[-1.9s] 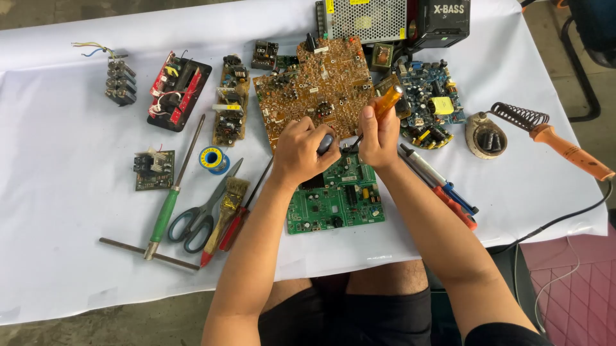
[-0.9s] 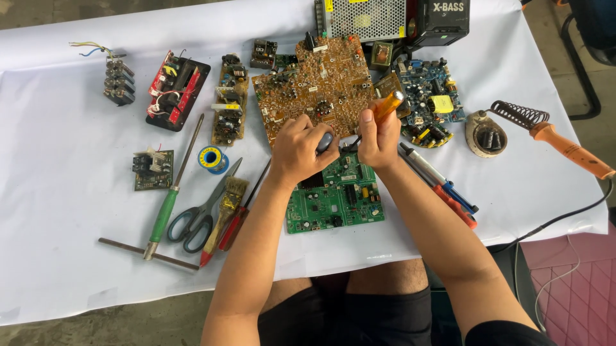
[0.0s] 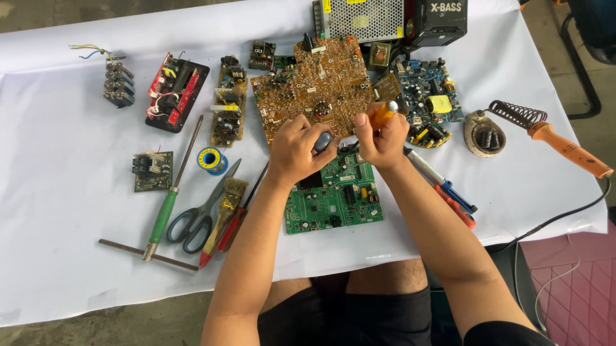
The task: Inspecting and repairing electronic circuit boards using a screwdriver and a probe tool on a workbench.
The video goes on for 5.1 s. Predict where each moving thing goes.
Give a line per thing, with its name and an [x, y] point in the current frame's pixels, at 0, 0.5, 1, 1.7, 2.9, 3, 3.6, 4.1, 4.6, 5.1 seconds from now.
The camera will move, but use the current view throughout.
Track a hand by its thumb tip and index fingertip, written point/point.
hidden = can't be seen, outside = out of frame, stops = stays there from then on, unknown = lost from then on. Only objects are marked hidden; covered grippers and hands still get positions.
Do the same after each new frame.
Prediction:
right hand: [364, 115]/[363, 121] [371, 109]/[375, 113] [368, 114]/[372, 119] [368, 114]/[371, 121] [373, 112]/[373, 117] [374, 112]/[375, 117] stops

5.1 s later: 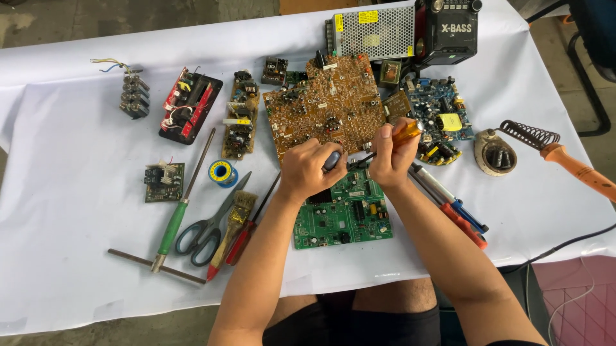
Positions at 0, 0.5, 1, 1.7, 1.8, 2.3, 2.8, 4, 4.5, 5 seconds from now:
blue-gray-handled probe tool: [331, 161] [330, 161] [337, 164] [337, 165] [337, 165] [337, 166] [338, 166] [350, 173] stops
left hand: [345, 157]/[339, 158] [343, 157]/[336, 158] [350, 161]/[345, 160] [352, 162]/[346, 159] [352, 161]/[345, 159] [352, 162]/[344, 161] [352, 163]/[345, 162] [364, 172]/[362, 166] stops

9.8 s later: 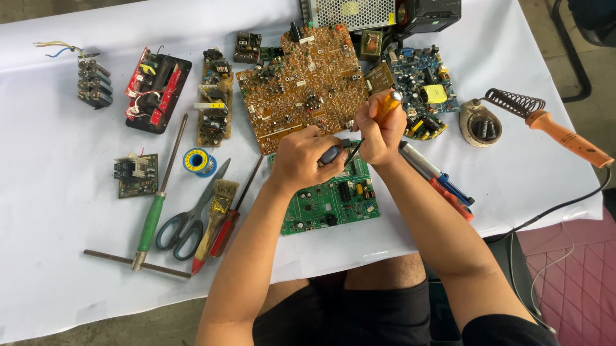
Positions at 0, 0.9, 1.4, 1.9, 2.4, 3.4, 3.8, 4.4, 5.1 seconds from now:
orange-handled screwdriver: [384, 111] [382, 120] [384, 124] [374, 123] [374, 123] [376, 120] [372, 130] [367, 147] [371, 139]
blue-gray-handled probe tool: [328, 155] [327, 153] [325, 152] [326, 159] [322, 158] [308, 151] stops
left hand: [346, 152]/[338, 152] [344, 149]/[334, 149] [343, 148]/[333, 148] [346, 157]/[335, 158] [342, 154]/[328, 159] [327, 145]/[312, 151] [321, 139]/[309, 144] stops
right hand: [362, 113]/[370, 116] [361, 119]/[368, 121] [362, 121]/[371, 124] [349, 126]/[359, 128] [349, 129]/[359, 129] [357, 117]/[364, 119] [349, 124]/[358, 127] [345, 141]/[354, 145] [349, 133]/[358, 136]

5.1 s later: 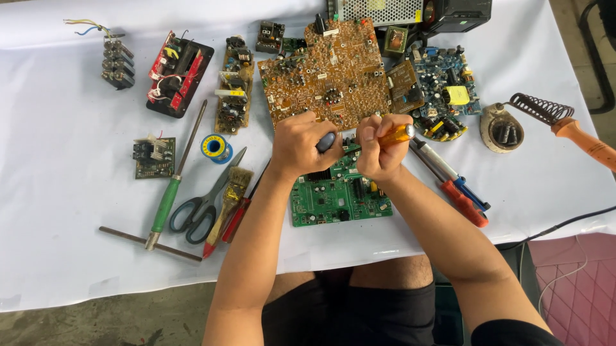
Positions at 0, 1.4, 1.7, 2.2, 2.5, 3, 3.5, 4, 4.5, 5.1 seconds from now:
blue-gray-handled probe tool: [325, 142] [321, 140] [317, 138] [311, 137] [307, 139] [301, 135] [303, 138] stops
left hand: [342, 135]/[330, 141] [337, 134]/[324, 139] [332, 132]/[318, 139] [329, 130]/[312, 138] [328, 140]/[318, 140] [320, 133]/[316, 135] [322, 135]/[314, 138] [327, 141]/[318, 141] [325, 140]/[318, 141] [326, 146]/[319, 142]

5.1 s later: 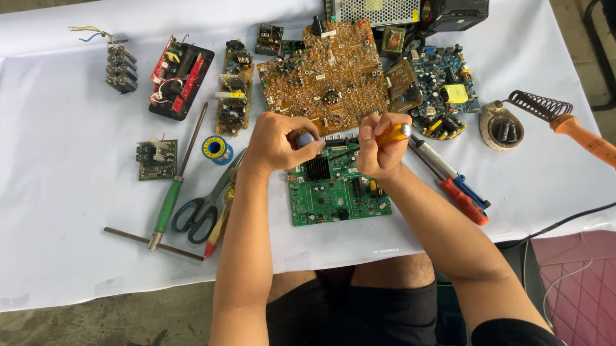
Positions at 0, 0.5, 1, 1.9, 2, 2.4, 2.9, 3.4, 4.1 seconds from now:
orange-handled screwdriver: [388, 136] [389, 137] [388, 137] [376, 127] [371, 122] [351, 126] [340, 106] [353, 108] [340, 112]
right hand: [367, 127]/[378, 131] [368, 128]/[379, 131] [366, 128]/[377, 131] [354, 121]/[363, 123] [353, 118]/[357, 116] [348, 136]/[332, 125] [333, 118]/[329, 90] [344, 125]/[345, 89] [335, 130]/[334, 94]

